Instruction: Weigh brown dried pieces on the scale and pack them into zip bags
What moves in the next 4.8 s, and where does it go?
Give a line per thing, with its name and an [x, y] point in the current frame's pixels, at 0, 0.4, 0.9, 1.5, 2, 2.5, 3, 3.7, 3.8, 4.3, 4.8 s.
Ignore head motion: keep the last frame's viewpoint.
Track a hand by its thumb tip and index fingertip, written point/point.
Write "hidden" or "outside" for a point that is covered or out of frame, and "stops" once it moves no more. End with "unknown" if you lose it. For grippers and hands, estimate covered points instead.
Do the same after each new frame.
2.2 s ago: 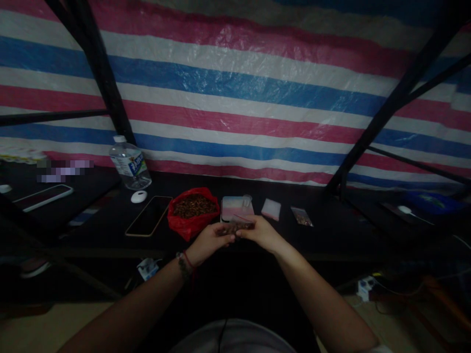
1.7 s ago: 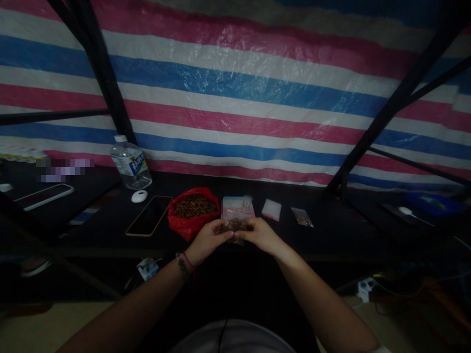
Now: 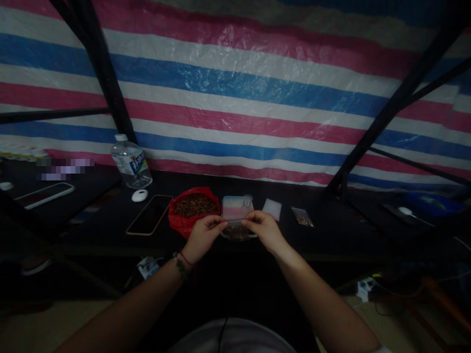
filled clear zip bag: [235, 230] [236, 235] [234, 237] [233, 239] [237, 235] [238, 231] [298, 215] [302, 216] stops
left hand: [228, 223]/[227, 224] [231, 227]/[230, 227] [232, 229]/[231, 229] [233, 232]/[233, 233] [230, 229]/[230, 230] [228, 226]/[229, 226] [190, 205]/[196, 204] [212, 202]/[207, 202] [211, 201]/[206, 202] [216, 198]/[210, 197] [214, 197]/[208, 200]
right hand: [241, 222]/[243, 224] [239, 225]/[239, 227] [237, 227]/[235, 229] [235, 230]/[232, 232] [242, 226]/[241, 229] [242, 227]/[239, 228] [304, 205]/[307, 203] [274, 208]/[272, 203] [272, 208]/[269, 204] [251, 206]/[252, 194] [248, 206]/[248, 198]

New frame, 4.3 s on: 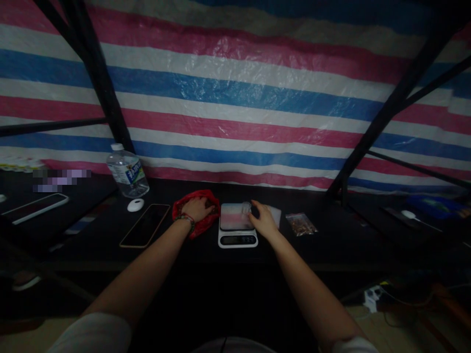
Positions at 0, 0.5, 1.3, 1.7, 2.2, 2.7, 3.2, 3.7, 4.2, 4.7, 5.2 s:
small clear cup: [246, 210] [247, 211] [247, 212] [247, 212] [248, 212] [248, 212] [248, 212] [248, 212] [248, 208] [204, 208] [202, 209]
handful of brown dried pieces: hidden hidden hidden hidden hidden hidden hidden hidden [204, 201] [192, 200] [190, 201]
left hand: [214, 206]/[208, 204] [212, 204]/[206, 208] [211, 203]/[204, 205] [216, 213]/[205, 208] [211, 208]/[206, 210] [211, 205]/[206, 208] [211, 205]/[207, 206] [215, 204]/[208, 208] [212, 197]/[207, 205] [185, 184]/[188, 190] [180, 186]/[184, 191]
right hand: [250, 213]/[251, 201] [246, 214]/[247, 205] [245, 216]/[246, 205] [245, 216]/[246, 205] [246, 216]/[247, 206] [247, 216]/[248, 205] [247, 215]/[248, 205] [247, 215]/[248, 204] [246, 212]/[246, 200] [203, 214]/[203, 205] [200, 214]/[201, 205]

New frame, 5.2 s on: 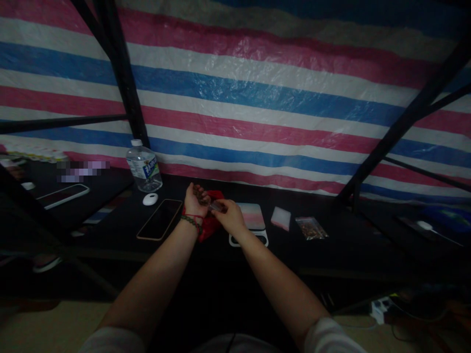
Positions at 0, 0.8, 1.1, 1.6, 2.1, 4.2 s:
handful of brown dried pieces: [203, 198] [208, 197] [206, 198] [205, 200] [206, 201] [214, 206]

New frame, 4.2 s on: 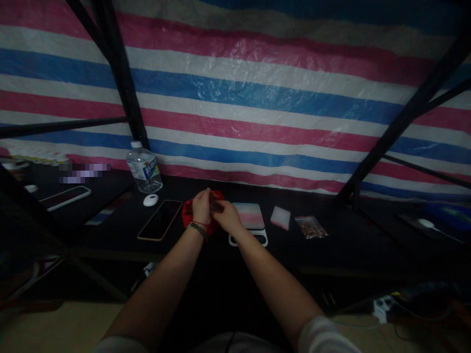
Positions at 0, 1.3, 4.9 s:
small clear cup: [216, 207] [210, 204] [254, 211]
handful of brown dried pieces: [213, 206] [209, 205] [254, 212]
right hand: [210, 212]/[209, 206] [208, 212]/[210, 204] [280, 227]/[275, 222]

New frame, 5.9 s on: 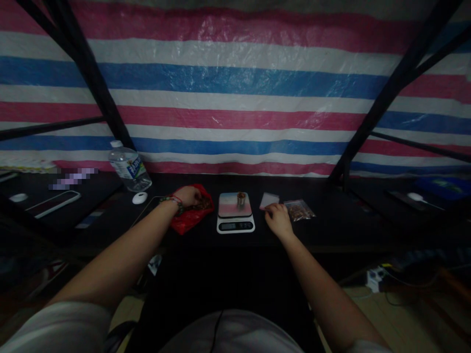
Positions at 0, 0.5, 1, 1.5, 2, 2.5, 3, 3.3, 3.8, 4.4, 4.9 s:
clear zip bag with red seal: hidden hidden hidden hidden hidden hidden hidden [268, 206] [236, 202] [229, 230] [228, 231]
pinch of brown dried pieces: [199, 198] [228, 200] [232, 200] [231, 203] [233, 202] [231, 203] [228, 204] stops
left hand: [198, 203]/[202, 201] [229, 205]/[230, 202] [233, 205]/[233, 197] [214, 195]/[221, 194] [230, 196]/[237, 197] [233, 200]/[235, 199] [217, 207]/[220, 206] [215, 217]/[219, 217] [220, 223]/[222, 222] [230, 235]/[233, 234] [228, 231]/[230, 236]
right hand: [268, 213]/[265, 209] [268, 213]/[265, 210] [267, 213]/[265, 211] [268, 213]/[265, 211] [268, 213]/[265, 211] [268, 213]/[265, 210] [269, 212]/[266, 210] [270, 210]/[268, 211] [239, 203]/[242, 204] [226, 230]/[232, 232] [225, 231]/[230, 235]

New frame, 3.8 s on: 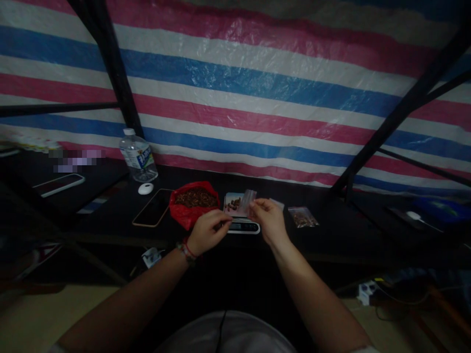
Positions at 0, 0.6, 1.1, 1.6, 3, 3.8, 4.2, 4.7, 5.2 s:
clear zip bag with red seal: [247, 203] [239, 230] [238, 231] [237, 228] [236, 231] [230, 232] [231, 234] [221, 221] [222, 221]
left hand: [230, 222]/[232, 221] [239, 235]/[241, 235] [239, 231]/[238, 236] [235, 230]/[233, 240] [232, 235]/[231, 244] [236, 243]/[239, 224] [237, 248]/[236, 228] [229, 228]/[225, 213] [229, 227]/[227, 214]
right hand: [252, 204]/[253, 206] [236, 230]/[241, 233] [236, 230]/[239, 235] [241, 229]/[240, 232] [240, 236]/[231, 233] [232, 233]/[229, 236] [228, 242]/[228, 240] [246, 204]/[252, 191] [239, 213]/[245, 200]

